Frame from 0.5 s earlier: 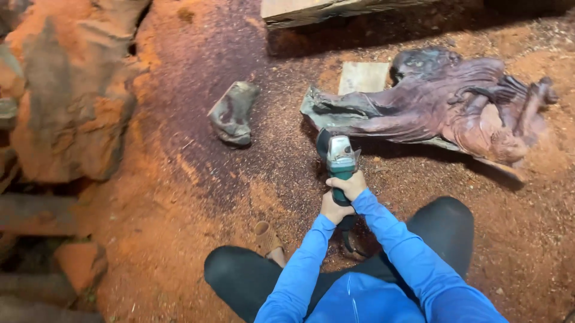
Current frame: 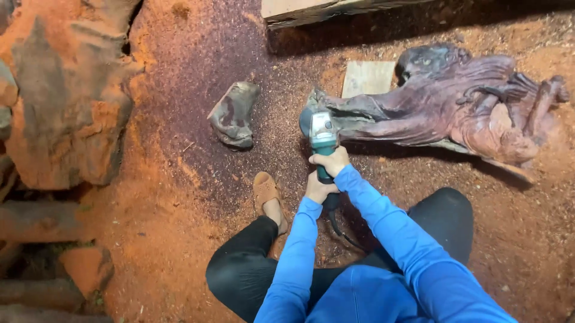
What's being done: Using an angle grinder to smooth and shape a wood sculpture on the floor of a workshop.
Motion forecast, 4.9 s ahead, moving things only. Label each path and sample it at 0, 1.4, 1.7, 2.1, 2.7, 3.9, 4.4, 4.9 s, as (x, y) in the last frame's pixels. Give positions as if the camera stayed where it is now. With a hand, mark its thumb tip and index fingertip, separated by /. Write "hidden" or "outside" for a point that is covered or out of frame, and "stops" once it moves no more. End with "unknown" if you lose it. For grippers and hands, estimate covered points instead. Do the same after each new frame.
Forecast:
green and silver angle grinder: (323, 140) (332, 132) (333, 135) (331, 135) (327, 136) (328, 132) (329, 135) (335, 131)
left hand: (344, 188)/(334, 174) (344, 178)/(334, 165) (345, 177)/(335, 164) (345, 177)/(335, 165) (342, 178)/(332, 166) (345, 173)/(332, 161) stops
right hand: (307, 159)/(318, 153) (315, 148)/(323, 144) (316, 147)/(325, 141) (316, 149)/(324, 142) (311, 150)/(319, 146) (313, 145)/(321, 140) (315, 145)/(322, 138) (320, 141)/(326, 138)

